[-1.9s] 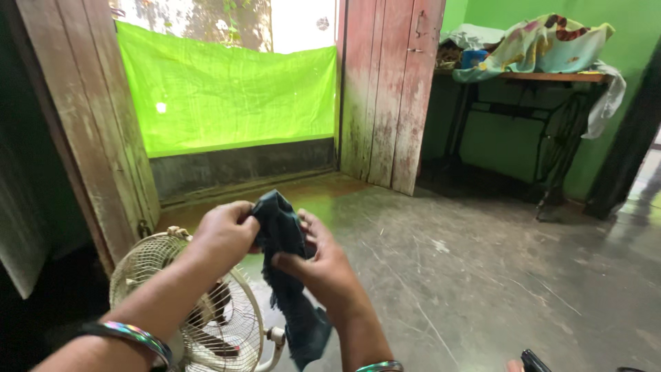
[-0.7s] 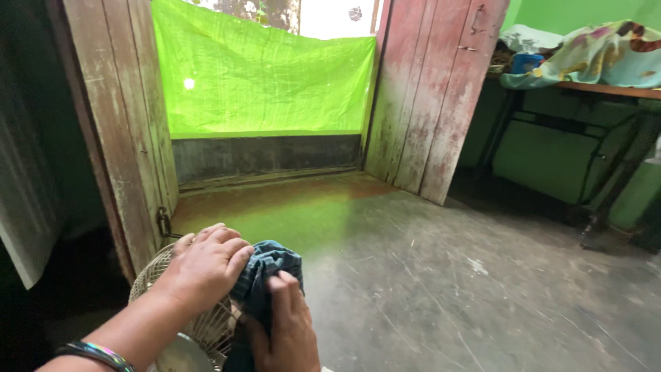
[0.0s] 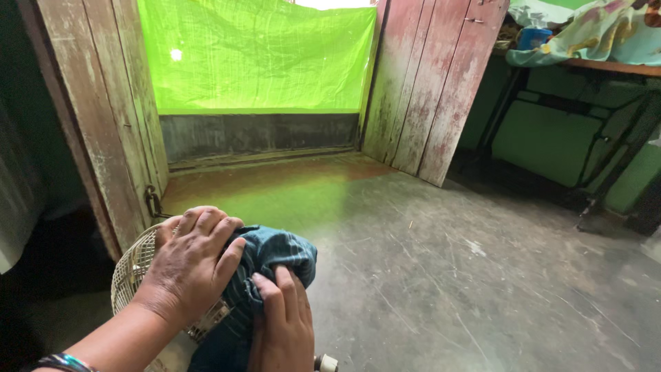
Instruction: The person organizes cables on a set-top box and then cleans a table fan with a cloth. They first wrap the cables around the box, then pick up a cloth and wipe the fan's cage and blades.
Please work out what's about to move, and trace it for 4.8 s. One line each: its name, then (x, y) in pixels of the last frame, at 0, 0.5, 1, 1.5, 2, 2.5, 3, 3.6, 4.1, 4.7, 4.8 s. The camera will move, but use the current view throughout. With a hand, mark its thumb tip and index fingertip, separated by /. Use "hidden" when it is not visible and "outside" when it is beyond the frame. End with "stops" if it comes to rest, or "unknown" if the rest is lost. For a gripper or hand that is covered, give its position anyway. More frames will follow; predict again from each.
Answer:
dark blue striped cloth: (263, 279) (254, 275) (251, 273) (250, 288) (251, 288) (231, 297) (264, 271) (253, 288) (275, 301) (267, 318) (265, 317)
cream wire-cage table fan: (196, 315) (198, 317) (205, 324) (201, 324) (201, 324) (204, 326) (202, 326) (204, 329) (203, 327) stops
left hand: (238, 247)/(237, 222) (230, 233)/(241, 218) (229, 235)/(236, 226) (233, 240)/(238, 234) (232, 240)/(241, 231) (231, 229)/(248, 225) (235, 237)/(246, 232) (237, 232)/(251, 229) (247, 246)/(250, 222) (246, 245)/(248, 224) (244, 240)/(248, 225)
right hand: (258, 303)/(259, 271) (249, 305)/(242, 276) (235, 300)/(232, 253) (234, 340)/(241, 283) (246, 332)/(230, 297) (186, 368)/(171, 342) (222, 318)/(211, 291) (234, 306)/(208, 267) (272, 349)/(267, 300) (282, 331)/(282, 278) (281, 310)/(282, 268)

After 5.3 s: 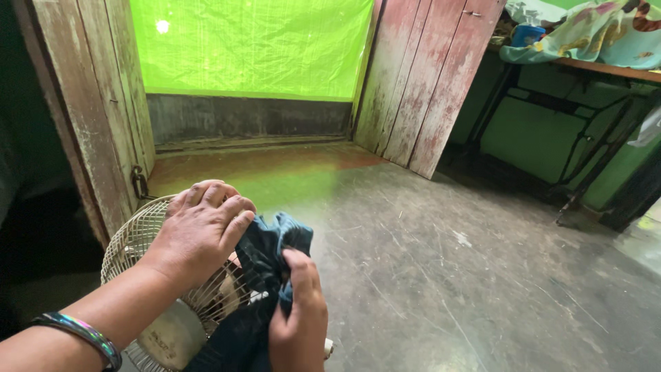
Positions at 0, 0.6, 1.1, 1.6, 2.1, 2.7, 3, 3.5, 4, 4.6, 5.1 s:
dark blue striped cloth: (266, 279) (255, 258) (250, 256) (292, 282) (281, 306) (265, 266) (250, 250) (294, 302) (285, 305) (248, 268) (234, 261)
left hand: (247, 221)/(251, 207) (220, 193)/(239, 193) (219, 193)/(232, 189) (255, 208)/(244, 186) (257, 218)/(246, 197) (237, 213)/(233, 189) (227, 214)/(232, 187) (236, 212)/(227, 192) (231, 207)/(216, 193) (193, 197)/(190, 185) (170, 169)/(190, 189)
right hand: (286, 299)/(287, 249) (237, 295)/(262, 243) (203, 294)/(194, 259) (306, 274)/(308, 255) (296, 245)/(288, 226) (262, 262)/(275, 233) (240, 251)/(240, 215) (298, 303)/(312, 279) (305, 275)/(312, 251) (203, 288)/(195, 265) (190, 280)/(172, 245)

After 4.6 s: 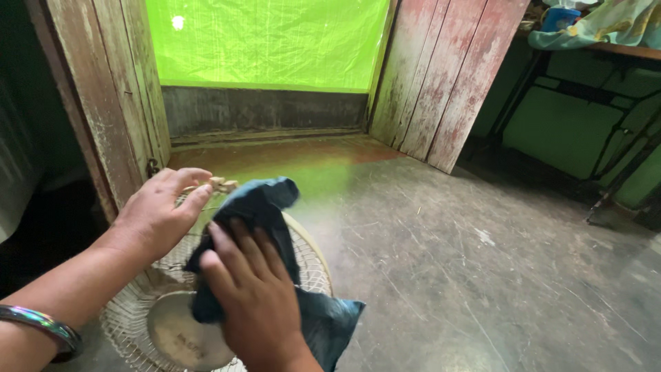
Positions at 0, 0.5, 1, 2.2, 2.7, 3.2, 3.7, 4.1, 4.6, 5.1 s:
dark blue striped cloth: (263, 263) (249, 256) (247, 312) (304, 294) (291, 265) (326, 251) (320, 277) (318, 295) (342, 279) (313, 276)
left hand: (208, 188)/(206, 175) (185, 159)/(205, 180) (195, 185)/(200, 174) (312, 255)/(320, 203) (286, 203)/(281, 190) (302, 220)/(302, 202) (293, 253)/(313, 228) (280, 285)/(299, 204) (310, 269)/(303, 193) (253, 254)/(239, 162)
right hand: (217, 284)/(209, 259) (203, 275)/(186, 238) (185, 343)/(150, 324) (325, 228)/(347, 224) (314, 240)/(337, 213) (356, 247)/(347, 220) (287, 305)/(318, 271) (261, 348)/(316, 291) (317, 296)/(353, 243) (320, 258)/(324, 229)

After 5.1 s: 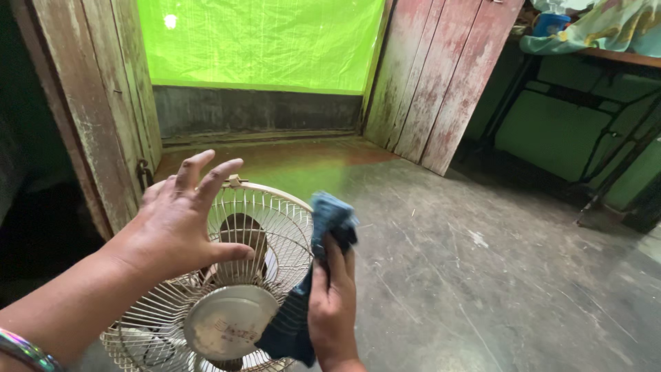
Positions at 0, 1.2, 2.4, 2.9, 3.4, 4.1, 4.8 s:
dark blue striped cloth: (312, 279) (277, 264) (227, 261) (188, 271) (180, 257) (199, 275) (226, 309)
left hand: (251, 258)/(236, 164) (242, 260)/(207, 162) (182, 293)/(142, 205) (120, 301)/(121, 269) (85, 268)/(101, 265) (108, 203)/(140, 203) (220, 258)/(227, 201)
right hand: (319, 260)/(323, 231) (280, 249)/(286, 223) (183, 272)/(160, 237) (130, 310)/(94, 301) (107, 279)/(92, 279) (181, 273)/(147, 256) (217, 327)/(199, 312)

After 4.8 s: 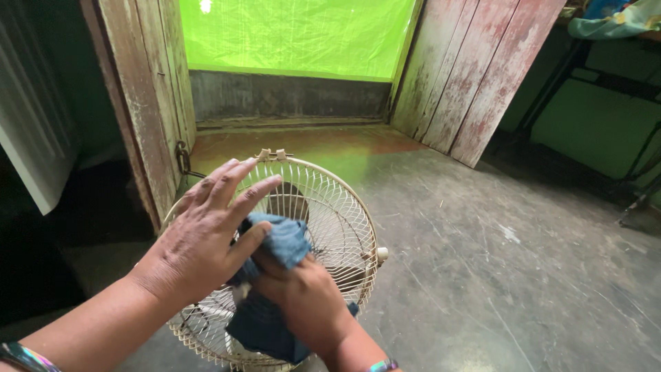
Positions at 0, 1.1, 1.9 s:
dark blue striped cloth: (271, 279) (298, 279) (314, 274)
right hand: (262, 295)/(246, 279) (289, 321)/(285, 300) (304, 299)/(301, 266)

